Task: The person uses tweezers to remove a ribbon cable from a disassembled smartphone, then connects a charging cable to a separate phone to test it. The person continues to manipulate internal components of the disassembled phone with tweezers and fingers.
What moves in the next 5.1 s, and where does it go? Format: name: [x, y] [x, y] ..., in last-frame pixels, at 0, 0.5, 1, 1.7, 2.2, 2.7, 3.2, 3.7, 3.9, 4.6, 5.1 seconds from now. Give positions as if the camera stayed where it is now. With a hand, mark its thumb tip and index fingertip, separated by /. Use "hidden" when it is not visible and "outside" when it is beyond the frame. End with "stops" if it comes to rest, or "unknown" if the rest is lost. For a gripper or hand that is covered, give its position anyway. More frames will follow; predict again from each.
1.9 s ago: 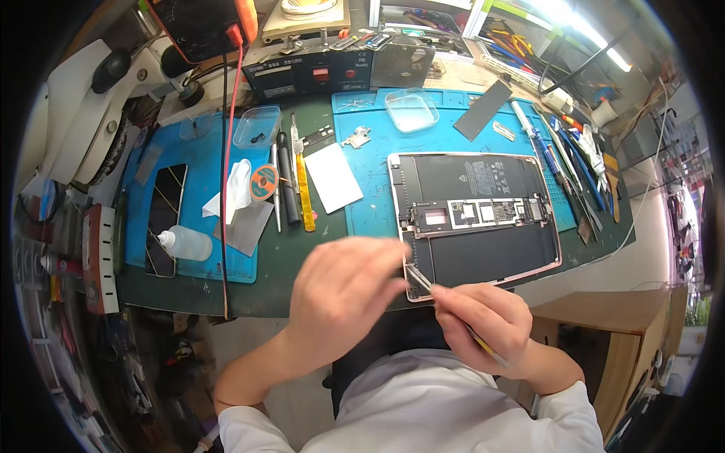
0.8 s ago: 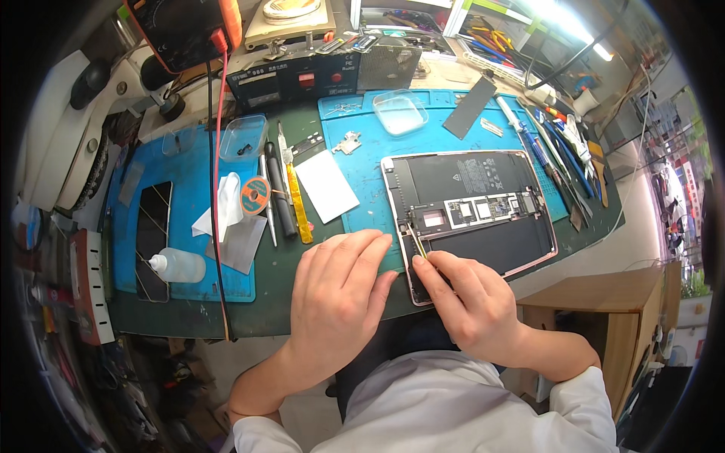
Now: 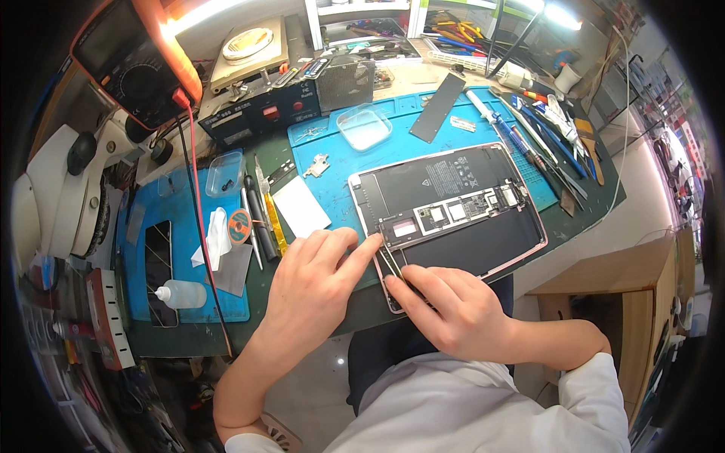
metal tweezers with yellow grip: [399, 275] [428, 207] [429, 221] [429, 223] [430, 221] [430, 224] [426, 223] [413, 222] [429, 247] [558, 231] [544, 232]
right hand: [417, 302]/[398, 276] [425, 245]/[416, 216] [426, 247]/[418, 229] [429, 246]/[422, 232] [433, 247]/[422, 228] [434, 248]/[421, 229] [429, 248]/[419, 229] [424, 251]/[413, 230] [437, 276]/[429, 258] [538, 231]/[546, 225] [529, 234]/[532, 223]

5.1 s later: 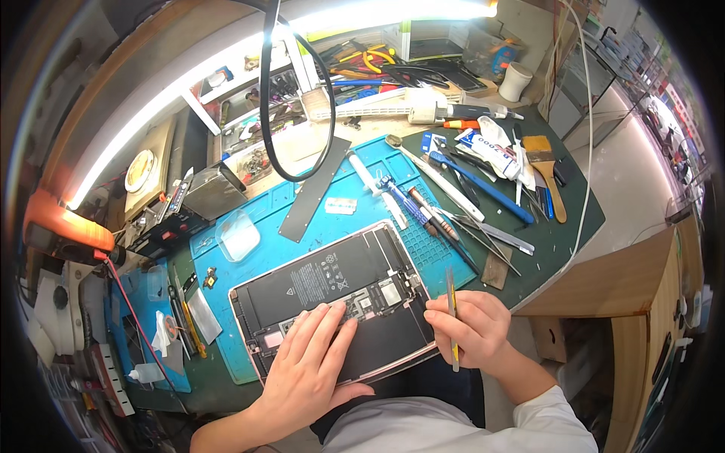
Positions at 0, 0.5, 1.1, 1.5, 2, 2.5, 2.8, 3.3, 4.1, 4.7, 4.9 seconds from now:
metal tweezers with yellow grip: [453, 317] [452, 321] [457, 320] [430, 302] [411, 300] [416, 298] [408, 327] [319, 346] [322, 342] [315, 347] [314, 347]
left hand: [370, 393]/[349, 322] [379, 397]/[357, 324] [382, 389]/[360, 324] [377, 390]/[339, 336] [371, 386]/[330, 342] [370, 383]/[335, 344] [368, 388]/[344, 354] [331, 407]/[278, 367] [311, 395]/[280, 365] [321, 412]/[276, 364] [320, 414]/[278, 365]
right hand: [438, 316]/[429, 314] [433, 323]/[427, 317] [442, 322]/[433, 318] [402, 354]/[409, 314] [387, 354]/[403, 316] [390, 348]/[411, 312] [383, 376]/[401, 343] [325, 378]/[313, 358] [324, 376]/[319, 352] [319, 374]/[315, 355] [320, 368]/[315, 356]

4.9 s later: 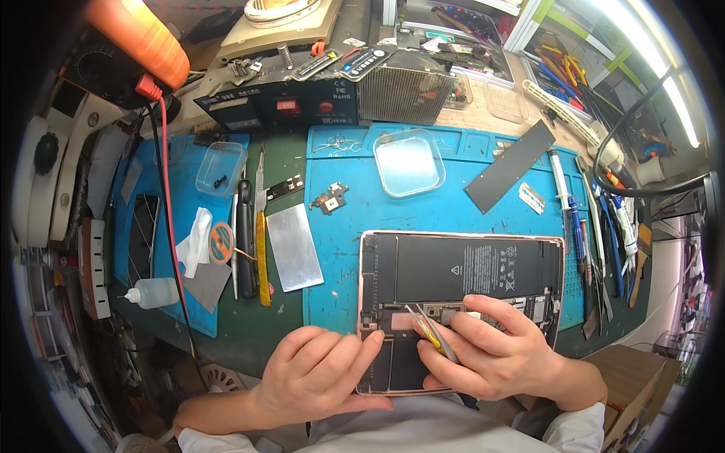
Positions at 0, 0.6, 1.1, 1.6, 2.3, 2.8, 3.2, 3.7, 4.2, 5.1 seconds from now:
metal tweezers with yellow grip: [436, 337] [435, 340] [487, 377] [566, 363] [564, 338] stops
left hand: [387, 404]/[369, 341] [388, 401]/[371, 339] [414, 406]/[407, 332] [408, 399]/[397, 331] [454, 351]/[493, 317] [456, 348]/[496, 314] [456, 349]/[495, 315] [460, 348]/[502, 313] [475, 360]/[513, 314] [477, 359]/[513, 317]
right hand: [434, 363]/[436, 348] [433, 367]/[438, 352] [464, 397]/[477, 382] [534, 370]/[540, 356] [543, 337]/[557, 322] [541, 340]/[551, 326] unknown

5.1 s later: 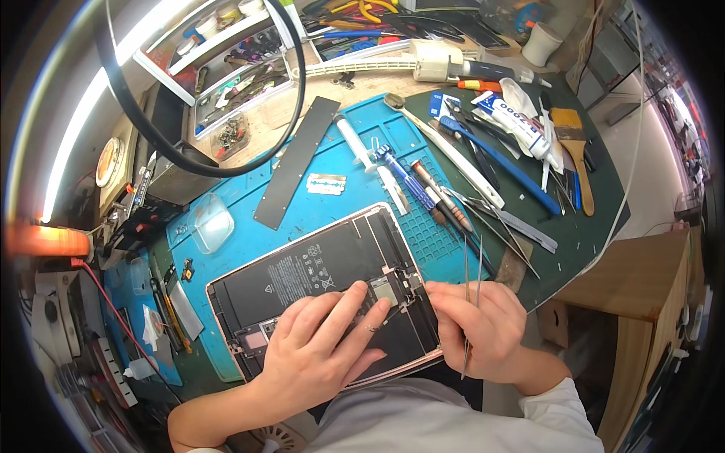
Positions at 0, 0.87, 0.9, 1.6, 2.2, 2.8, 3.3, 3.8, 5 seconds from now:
metal tweezers with yellow grip: [470, 308] [475, 310] [475, 310] [437, 302] [431, 304] [431, 309] [430, 306] [430, 309] [503, 290]
left hand: [372, 355]/[383, 306] [373, 356]/[369, 314] [373, 357]/[368, 315] [349, 351]/[350, 310] [347, 349]/[347, 307] [367, 351]/[371, 302] [369, 354]/[373, 306] [369, 354]/[375, 310] [324, 330]/[378, 296]
right hand: [446, 312]/[437, 295] [445, 313]/[437, 298] [442, 315]/[436, 299] [427, 312]/[392, 288] [429, 317]/[408, 309] [420, 322]/[409, 316] [416, 322]/[412, 319] [413, 326]/[410, 321] [479, 284]/[475, 290]

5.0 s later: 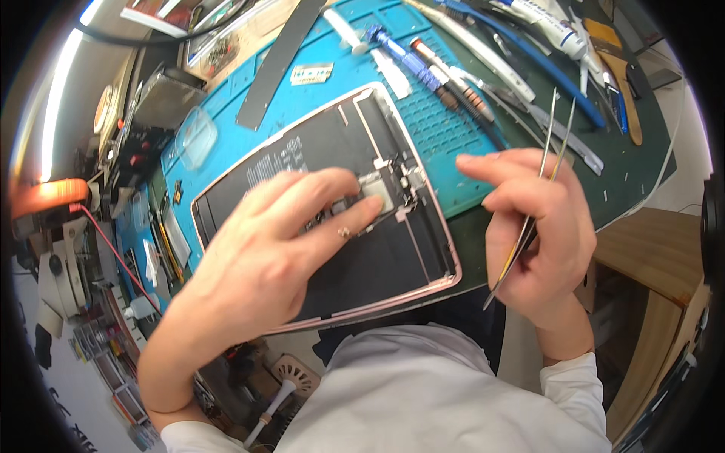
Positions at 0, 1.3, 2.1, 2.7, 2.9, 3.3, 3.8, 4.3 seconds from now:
metal tweezers with yellow grip: [535, 204] [434, 205] [524, 193] [511, 201] [498, 214] [348, 251] [359, 334] [325, 305]
long tablet logic board: [312, 215] [312, 215] [312, 215] [300, 224] [298, 225] [294, 228] [289, 231] [299, 228]
left hand: [306, 245]/[372, 203] [339, 286]/[312, 217] [263, 267]/[244, 238] [232, 253]/[227, 244] [225, 244]/[225, 235] [229, 254]/[220, 245] [235, 266]/[233, 260] [245, 263]/[240, 254]
right hand: [503, 196]/[497, 197] [437, 235]/[383, 193] [470, 182]/[473, 175] [457, 175]/[460, 152] [441, 195]/[443, 170] [341, 271]/[304, 249] [314, 319]/[285, 279] [328, 327]/[308, 305]

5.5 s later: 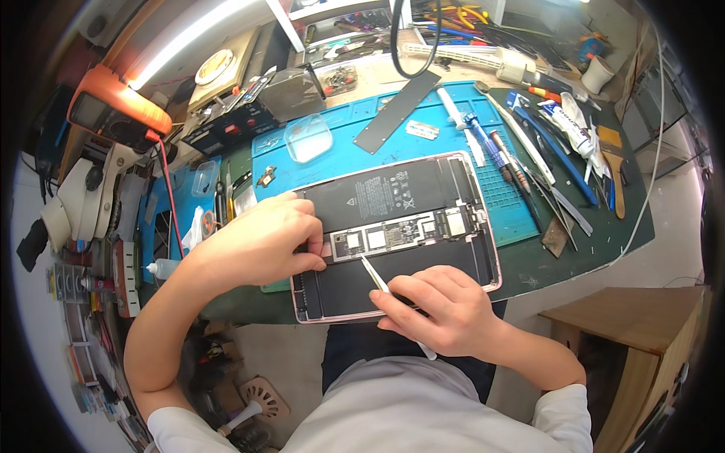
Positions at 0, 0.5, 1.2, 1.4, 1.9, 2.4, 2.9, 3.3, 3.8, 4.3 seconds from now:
metal tweezers with yellow grip: [392, 300] [376, 304] [349, 288] [348, 288] [348, 287] [347, 288] [345, 287] [337, 291] [333, 292] [329, 297]
long tablet logic board: [389, 234] [385, 237] [385, 236] [386, 236] [384, 237] [383, 238] [385, 237] [377, 236] [368, 237] [356, 235]
left hand: [317, 270]/[307, 257] [301, 244]/[295, 233] [295, 256]/[307, 236] [297, 260]/[307, 236] [305, 272]/[307, 236] [304, 272]/[304, 237] [301, 270]/[304, 237] [297, 275]/[297, 235] [288, 274]/[290, 234] [253, 267]/[250, 229]
right hand: [382, 322]/[381, 295] [374, 325]/[370, 300] [370, 310]/[355, 290] [367, 310]/[355, 290] [365, 308]/[355, 290] [365, 309]/[353, 289] [365, 311]/[350, 292] [358, 317]/[347, 293] [355, 317]/[341, 298] [351, 324]/[339, 302]

